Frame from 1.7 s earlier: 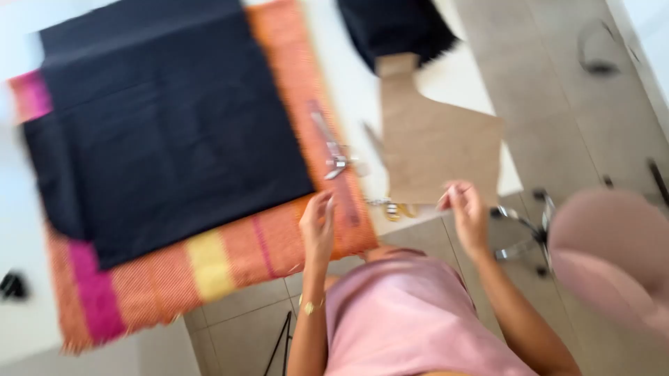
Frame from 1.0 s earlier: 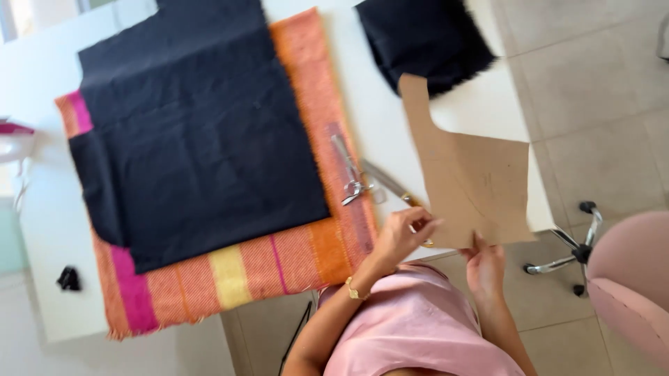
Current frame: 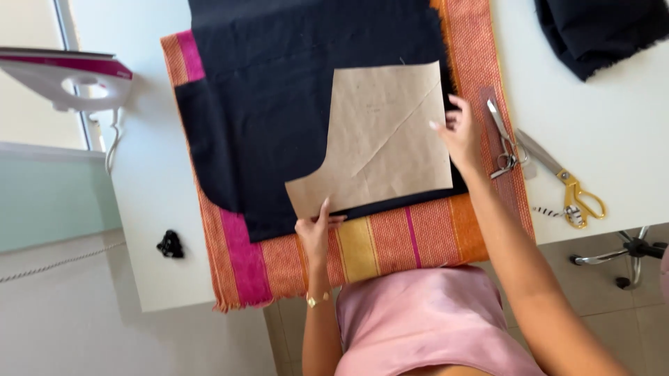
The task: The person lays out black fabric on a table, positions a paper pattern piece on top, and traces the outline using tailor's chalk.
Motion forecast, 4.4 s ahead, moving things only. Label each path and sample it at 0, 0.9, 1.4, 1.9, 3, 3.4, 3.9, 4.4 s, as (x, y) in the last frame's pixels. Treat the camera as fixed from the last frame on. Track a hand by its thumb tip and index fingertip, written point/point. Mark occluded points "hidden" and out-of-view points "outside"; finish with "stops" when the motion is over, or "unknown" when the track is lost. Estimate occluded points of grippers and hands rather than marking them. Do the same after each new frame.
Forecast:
brown paper pattern piece: (385, 141) (383, 159) stops
large black fabric sheet: (308, 110) (311, 112) (317, 131) (326, 132) (325, 137) (312, 132) (314, 131) (326, 139)
left hand: (329, 204)/(324, 201) (248, 233)/(242, 230) (250, 233)/(233, 229) (250, 238)/(238, 231) (258, 249)/(249, 249) (253, 252)/(249, 256) (254, 254)/(246, 259) (258, 257)/(248, 259)
right hand: (434, 123)/(454, 96) (462, 183)/(476, 173) (461, 202)/(473, 211) (466, 205)/(473, 198) (474, 207)/(483, 203) (474, 213)/(484, 206) (468, 213)/(479, 203) (460, 206)/(479, 216)

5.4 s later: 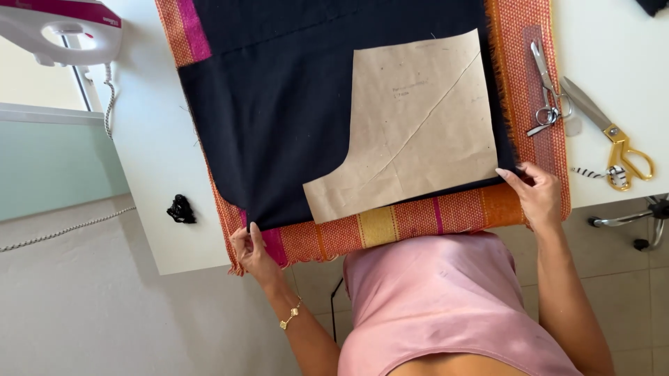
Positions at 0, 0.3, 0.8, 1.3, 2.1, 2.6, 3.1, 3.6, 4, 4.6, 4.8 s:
brown paper pattern piece: (416, 125) (416, 125) (416, 125) (412, 118) (411, 106) (409, 109) (415, 106) stops
left hand: (252, 226)/(256, 232) (265, 229)/(265, 238) (299, 203)/(278, 200) (313, 186)/(293, 183) (311, 175)/(296, 173) (423, 142)/(421, 117) (393, 158)/(380, 133) (315, 178)/(291, 163) (429, 103)/(423, 72) (431, 93)/(426, 62) (431, 94)/(425, 63)
right hand: (502, 172)/(514, 166) (496, 185)/(508, 185) (494, 148)/(508, 140) (474, 123)/(479, 123) (491, 99)/(504, 111) (415, 110)/(414, 79) (429, 74)/(435, 40) (434, 73)/(438, 40) (433, 72)/(439, 37) (451, 108)/(460, 74) (471, 146)/(472, 119)

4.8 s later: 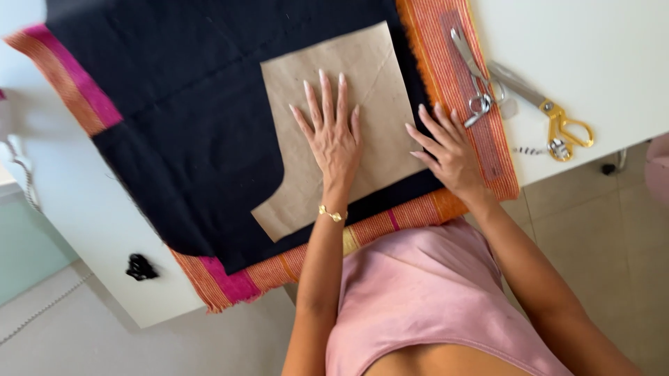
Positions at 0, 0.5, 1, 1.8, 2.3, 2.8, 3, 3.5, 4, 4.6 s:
brown paper pattern piece: (340, 125) (340, 125) (346, 127) (347, 130) (346, 129) (344, 132) (347, 133) stops
large black fabric sheet: (251, 117) (251, 117) (251, 117) (251, 117) (251, 117) (251, 117) (251, 117) (251, 117) (259, 127) (266, 135)
left hand: (359, 108)/(344, 78) (276, 157)/(245, 145) (273, 222)/(243, 217) (274, 221)/(245, 216) (269, 222)/(242, 218) (267, 223)/(241, 220) (267, 224)/(241, 221) (270, 226)/(244, 223) (228, 257)/(209, 264) (220, 272)/(218, 271)
right hand: (410, 152)/(405, 126) (437, 155)/(440, 144) (428, 156)/(439, 141) (429, 158)/(436, 150) (428, 158)/(434, 149) (423, 155)/(417, 138) (424, 156)/(418, 136) (428, 163)/(422, 146) (458, 170)/(463, 166) (454, 167)/(462, 162)

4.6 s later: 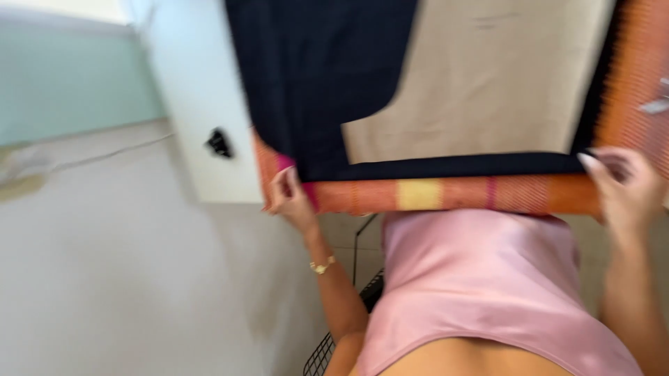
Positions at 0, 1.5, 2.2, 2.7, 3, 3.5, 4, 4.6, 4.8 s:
left hand: (289, 172)/(288, 170) (293, 173)/(300, 184) (317, 164)/(309, 162) (347, 156)/(325, 151) (346, 154)/(324, 150) (345, 154)/(326, 151) (346, 155)/(328, 151) (451, 147)/(457, 113) (439, 144)/(433, 110)
right hand: (586, 154)/(599, 152) (591, 154)/(599, 155) (602, 155)/(618, 156) (559, 141)/(577, 138) (556, 139)/(573, 136) (558, 143)/(574, 138) (557, 143)/(575, 140) (436, 146)/(435, 112) (470, 134)/(478, 96)

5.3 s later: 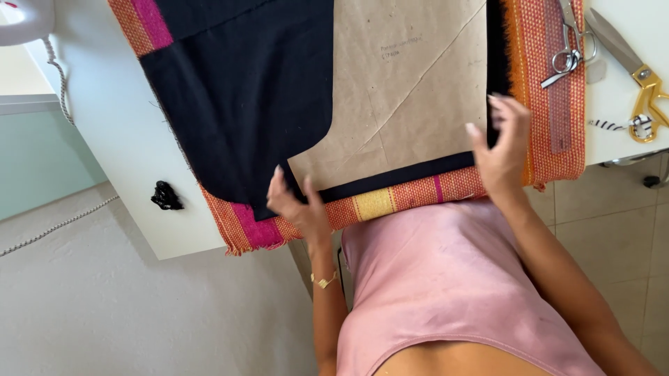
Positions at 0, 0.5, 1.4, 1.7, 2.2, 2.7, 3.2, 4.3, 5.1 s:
large black fabric sheet: (314, 69) (314, 69) (319, 73) (317, 73) (318, 72) (315, 88) (314, 82) (321, 79) (322, 79)
left hand: (309, 180)/(278, 170) (307, 192)/(284, 186) (250, 209)/(228, 211) (261, 204)/(255, 206) (255, 211)/(248, 216) (259, 213)/(250, 218) (234, 201)/(212, 198) (218, 192)/(217, 198) (265, 207)/(249, 234)
right hand: (469, 120)/(495, 96) (477, 143)/(502, 120) (517, 141)/(531, 136) (508, 147)/(520, 140) (506, 144)/(520, 135) (505, 143)/(520, 143) (509, 140)/(523, 138) (511, 137)/(523, 135) (500, 141)/(515, 136)

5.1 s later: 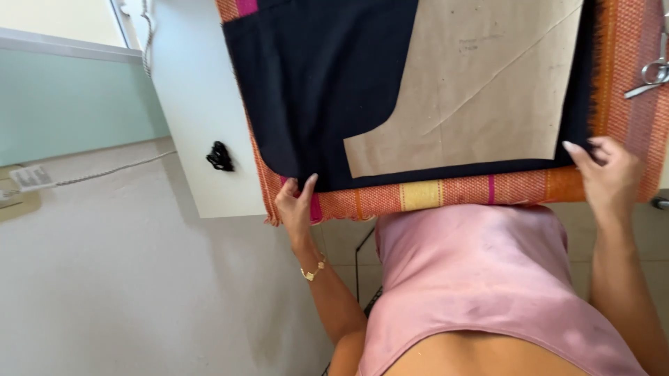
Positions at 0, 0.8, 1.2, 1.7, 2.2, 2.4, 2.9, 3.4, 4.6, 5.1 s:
left hand: (314, 175)/(295, 199) (313, 182)/(293, 177) (406, 96)/(423, 69) (277, 72)/(264, 61) (361, 165)/(342, 160) (361, 163)/(341, 160) (362, 159)/(344, 157) (363, 160)/(343, 157) (385, 144)/(382, 134) (581, 82)/(586, 39)
right hand: (568, 144)/(586, 142) (576, 145)/(590, 145) (535, 122)/(550, 107) (538, 122)/(556, 103) (557, 127)/(584, 106) (557, 123)/(581, 103) (556, 120)/(575, 107) (555, 124)/(574, 111) outside outside

